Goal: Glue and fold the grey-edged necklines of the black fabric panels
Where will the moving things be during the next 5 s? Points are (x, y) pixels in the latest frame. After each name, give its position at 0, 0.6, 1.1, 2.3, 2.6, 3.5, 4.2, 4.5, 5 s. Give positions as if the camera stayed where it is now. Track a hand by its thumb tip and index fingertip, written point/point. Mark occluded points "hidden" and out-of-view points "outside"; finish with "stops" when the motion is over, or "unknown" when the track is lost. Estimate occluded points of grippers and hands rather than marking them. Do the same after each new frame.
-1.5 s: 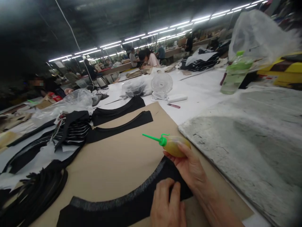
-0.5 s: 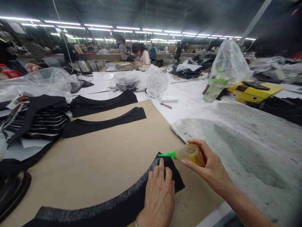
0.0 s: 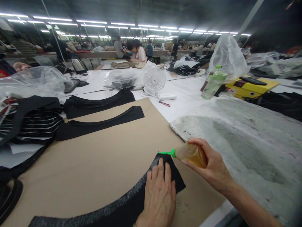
glue bottle with green nozzle: (191, 154) (191, 154) (191, 154) (190, 155) (191, 153) (228, 144) (195, 154) (194, 156) (208, 146)
right hand: (184, 158)/(188, 144) (185, 158)/(187, 145) (184, 155)/(188, 143) (185, 157)/(189, 143) (185, 155)/(191, 143) (227, 142)/(223, 132) (188, 156)/(195, 144) (188, 158)/(194, 145) (205, 143)/(206, 135)

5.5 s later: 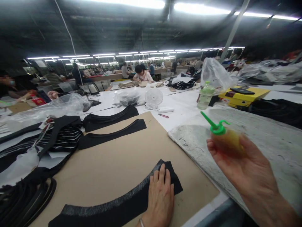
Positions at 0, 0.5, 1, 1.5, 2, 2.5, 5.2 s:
glue bottle with green nozzle: (227, 141) (231, 151) (230, 153) (202, 149) (169, 138) (151, 136) (150, 139)
left hand: (169, 184)/(168, 170) (153, 160)/(160, 156) (150, 156)/(156, 156) (157, 152)/(159, 150) (136, 146)/(136, 147) outside outside
right hand: (240, 134)/(233, 129) (244, 143)/(228, 139) (243, 146)/(225, 142) (210, 141)/(194, 141) (173, 136)/(170, 133) (152, 138)/(153, 129) unknown

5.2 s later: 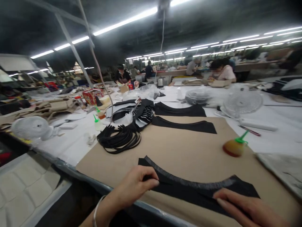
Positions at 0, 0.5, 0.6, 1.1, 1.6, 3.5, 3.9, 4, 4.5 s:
narrow black fabric strip: (186, 191) (198, 204) (197, 209) outside (202, 223) hidden (198, 223) (199, 216) (195, 189)
left hand: (159, 184)/(160, 187) (153, 185)/(156, 183) (154, 185)/(158, 182) (171, 204)/(178, 195) (167, 187)/(163, 185) (169, 205)/(176, 193) (188, 212)/(187, 222) (187, 206)/(184, 215) (184, 183)/(183, 186)

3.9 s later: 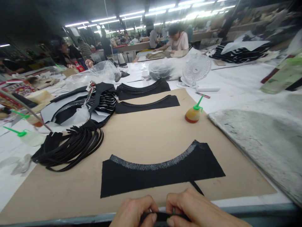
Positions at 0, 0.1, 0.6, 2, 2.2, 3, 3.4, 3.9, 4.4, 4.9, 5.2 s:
narrow black fabric strip: (162, 217) (163, 208) (160, 174) (160, 170) (161, 170) (160, 171) (160, 171) (160, 170) (159, 170) (164, 168) (166, 168)
left hand: (153, 210)/(153, 219) (151, 202)/(150, 212) (149, 172)/(148, 177) (151, 166)/(151, 170) (151, 166)/(150, 170) (150, 167)/(150, 170) (150, 167)/(150, 170) (150, 167)/(150, 170) (150, 166)/(148, 164) (158, 178)/(170, 169) (158, 178)/(171, 165)
right hand: (179, 216)/(175, 218) (181, 210)/(179, 214) (173, 171)/(177, 178) (171, 162)/(172, 168) (171, 162)/(172, 168) (171, 164)/(173, 169) (171, 164)/(173, 169) (171, 164)/(173, 168) (171, 163)/(174, 165) (173, 163)/(176, 163) (185, 160)/(189, 161)

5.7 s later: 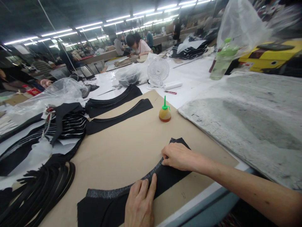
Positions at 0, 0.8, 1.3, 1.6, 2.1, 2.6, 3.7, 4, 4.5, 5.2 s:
narrow black fabric strip: (149, 180) (153, 179) (154, 176) (155, 175) (156, 175) (155, 175) (154, 177) (151, 181) (144, 184) (135, 192)
left hand: (145, 195)/(154, 174) (158, 182)/(166, 166) (159, 181)/(165, 163) (160, 180)/(166, 162) (161, 178)/(166, 162) (161, 176)/(167, 161) (162, 177)/(166, 161) (164, 177)/(165, 160) (162, 188)/(162, 169) (102, 213)/(107, 203)
right hand: (166, 161)/(167, 162) (165, 160)/(170, 156) (175, 147)/(175, 148) (175, 146)/(177, 148) (176, 144)/(178, 145) (176, 142)/(178, 145) (175, 142)/(173, 145) (178, 155)/(169, 153) (180, 169)/(165, 165) (146, 197)/(130, 201)

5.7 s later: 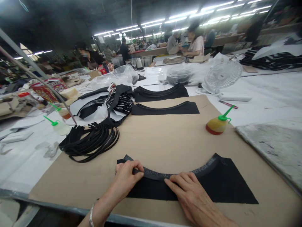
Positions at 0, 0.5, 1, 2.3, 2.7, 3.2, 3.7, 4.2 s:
left hand: (142, 173)/(143, 175) (141, 171)/(143, 171) (140, 171)/(141, 170) (139, 171)/(141, 169) (130, 166)/(132, 163) (130, 164)/(131, 161) stops
right hand: (176, 192)/(165, 184) (178, 192)/(165, 184) (180, 192)/(165, 183) (167, 192)/(154, 183) (155, 189)/(144, 177) (156, 189)/(144, 174) stops

